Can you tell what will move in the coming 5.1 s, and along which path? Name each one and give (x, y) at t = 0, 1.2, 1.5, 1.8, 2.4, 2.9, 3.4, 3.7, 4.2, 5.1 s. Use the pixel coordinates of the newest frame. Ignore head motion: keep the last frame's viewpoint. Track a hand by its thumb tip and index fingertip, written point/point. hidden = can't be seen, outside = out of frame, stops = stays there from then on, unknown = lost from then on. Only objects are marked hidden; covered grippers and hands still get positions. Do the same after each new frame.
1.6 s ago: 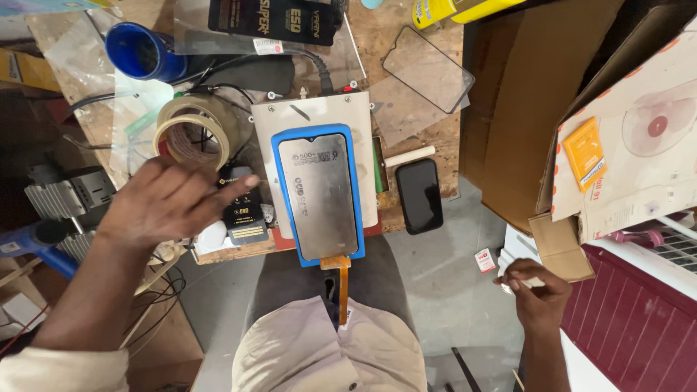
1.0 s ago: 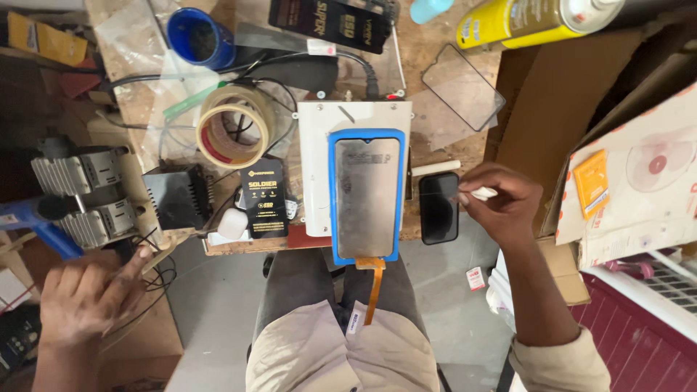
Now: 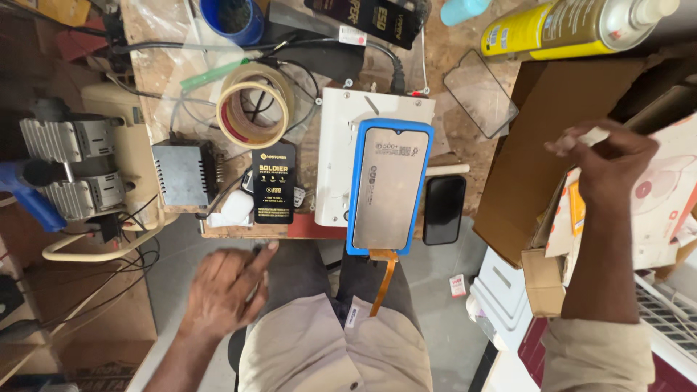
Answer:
thin cutting wire: (327, 226) (349, 216) (336, 230) (338, 232) hidden hidden hidden hidden hidden hidden
small white wire handle: (591, 137) (641, 181) (568, 176) (481, 188) (563, 236) (517, 232) (498, 278) (556, 345) (484, 283) (509, 385)
left hand: (263, 276)/(272, 243) (325, 272)/(321, 236) (291, 313)/(287, 286) (250, 358)/(249, 337) (211, 257)/(229, 235) (154, 239)/(176, 204) (169, 233)/(186, 208) (278, 215)/(315, 202) (134, 202)/(162, 183) (280, 215)/(308, 202)
right hand: (563, 140)/(567, 137) (611, 179)/(617, 180) (543, 178)/(549, 175) (463, 187)/(464, 183) (540, 230)/(548, 231) (491, 232)/(498, 224) (480, 268)/(493, 274) (537, 331)/(541, 334) (465, 275)/(474, 275) (489, 374)/(497, 374)

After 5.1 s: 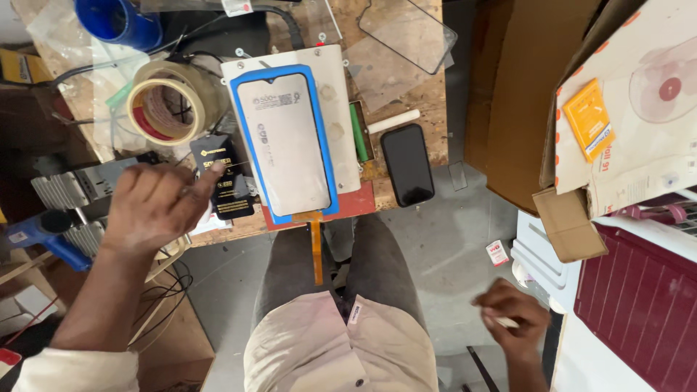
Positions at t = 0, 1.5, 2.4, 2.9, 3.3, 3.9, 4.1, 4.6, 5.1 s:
thin cutting wire: hidden hidden (260, 220) (267, 220) (263, 235) (269, 231) (279, 230) hidden hidden
small white wire handle: (504, 321) (572, 32) (420, 93) (485, 69) (353, 140) (459, 90) (398, 125) (460, 155) (522, 185)
left hand: (198, 185)/(219, 164) (194, 260)/(201, 225) (170, 319)/(163, 294) (219, 310)/(212, 279) (206, 372)/(199, 348) (237, 343)/(224, 317) (242, 371)/(233, 344) (125, 295)/(118, 268) (150, 230)/(164, 210)
right hand: (481, 314)/(489, 311) (541, 40)/(554, 28) (405, 103)/(408, 100) (465, 82)/(464, 75) (346, 150)/(337, 144) (440, 97)/(442, 92) (385, 134)/(384, 128) (441, 157)/(444, 151) (499, 185)/(503, 175)

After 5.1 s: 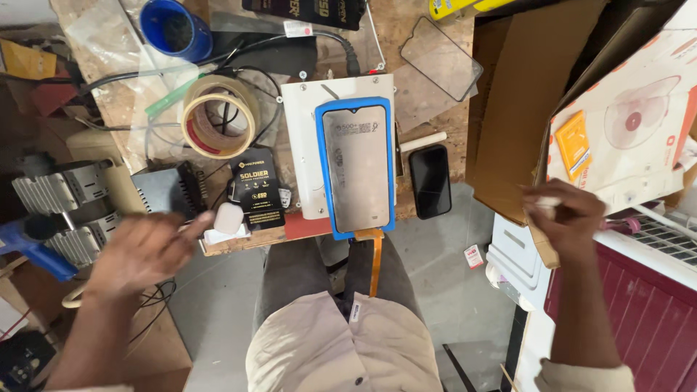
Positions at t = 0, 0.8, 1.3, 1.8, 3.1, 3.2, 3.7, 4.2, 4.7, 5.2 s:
thin cutting wire: hidden hidden hidden hidden hidden hidden (304, 244) (313, 233) (305, 251) hidden
small white wire handle: (547, 203) (547, 269) (470, 227) (484, 267) (559, 81) (577, 74) (422, 173) (517, 101) (408, 191) (520, 252)
left hand: (188, 234)/(207, 215) (215, 219)/(237, 200) (113, 260)/(123, 230) (162, 226)/(181, 200) (252, 304)/(244, 275) (270, 295)/(266, 267) (221, 368)/(217, 347) (245, 324)/(241, 301) (224, 375)/(217, 355) (204, 275)/(213, 252)
right hand: (525, 202)/(529, 193) (527, 263)/(529, 260) (449, 225)/(456, 220) (466, 263)/(475, 264) (538, 80)/(542, 76) (553, 78)/(559, 72) (418, 182)/(414, 176) (498, 103)/(502, 104) (402, 195)/(397, 188) (501, 248)/(505, 246)

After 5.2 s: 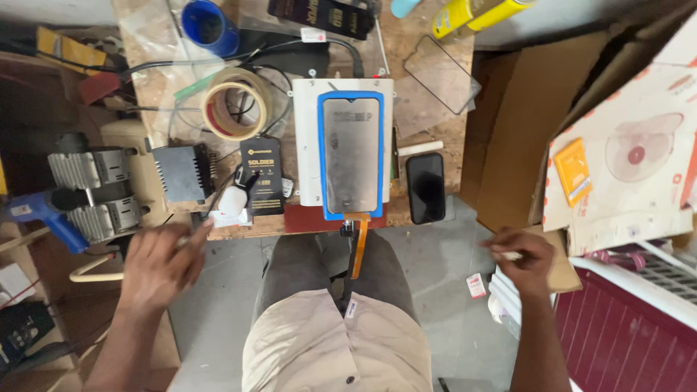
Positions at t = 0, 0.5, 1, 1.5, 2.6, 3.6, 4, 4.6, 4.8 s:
small white wire handle: (510, 256) (455, 229) (459, 268) (506, 319) (449, 347) (394, 332) (375, 284) (356, 296) (342, 296)
left hand: (199, 242)/(211, 219) (120, 227)/(133, 207) (148, 214)/(152, 200) (210, 200)/(236, 178) (228, 193)/(258, 174) (176, 180)/(207, 165) (107, 169)/(128, 147) (123, 176)/(121, 184) (110, 174)/(105, 185)
right hand: (491, 251)/(496, 249) (435, 227)/(443, 226) (443, 259)/(453, 262) (486, 314)/(492, 311) (433, 342)/(438, 341) (379, 331)/(383, 329) (358, 280)/(364, 276) (337, 287)/(343, 283) (326, 289)/(333, 285)

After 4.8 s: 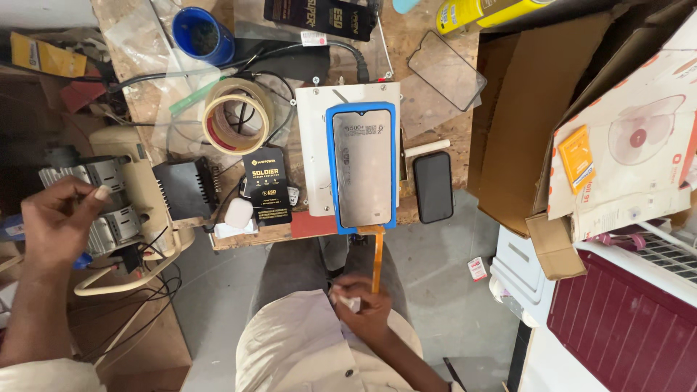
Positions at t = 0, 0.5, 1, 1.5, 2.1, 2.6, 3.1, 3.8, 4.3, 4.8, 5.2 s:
thin cutting wire: hidden hidden hidden hidden (375, 92) (373, 95) (374, 93) (362, 95) (330, 116) (276, 118) (337, 145)
small white wire handle: (350, 303) (349, 274) (330, 310) (569, 287) (536, 215) (533, 213) (541, 207) (536, 211) (508, 216) (458, 199) (472, 269)
left hand: (106, 194)/(102, 205) (85, 189)/(80, 194) (71, 127)/(65, 130) (125, 18)/(101, 5) outside outside outside outside (109, 15)/(104, 16) (91, 35)/(79, 37) (215, 29)/(197, 26)
right hand: (333, 297)/(340, 293) (336, 273)/(343, 267) (319, 305)/(322, 297) (539, 265)/(544, 272) (518, 204)/(527, 202) (516, 200)/(525, 195) (523, 195)/(533, 192) (516, 200)/(525, 194) (492, 207)/(500, 199) (444, 195)/(451, 186) (457, 267)/(463, 262)

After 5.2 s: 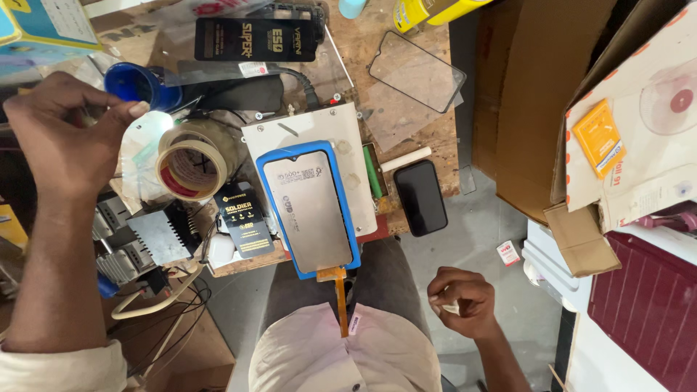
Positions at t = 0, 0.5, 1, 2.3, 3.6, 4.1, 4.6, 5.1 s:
thin cutting wire: (285, 200) (200, 185) (271, 205) hidden hidden hidden hidden hidden
small white wire handle: (450, 308) (393, 221) (466, 236) (500, 143) (423, 227) (533, 243) (488, 131) (384, 181)
left hand: (142, 106)/(123, 108) (15, 162)/(30, 159) (99, 170)/(89, 178) (191, 312)/(184, 284) (211, 351)/(212, 327) (221, 320)/(217, 297) (181, 316)/(183, 295) (231, 375)/(228, 356)
right hand: (436, 305)/(439, 302) (381, 219)/(385, 214) (443, 231)/(451, 229) (481, 145)/(484, 145) (415, 229)/(420, 230) (507, 248)/(513, 243) (474, 137)/(476, 138) (382, 186)/(377, 180)

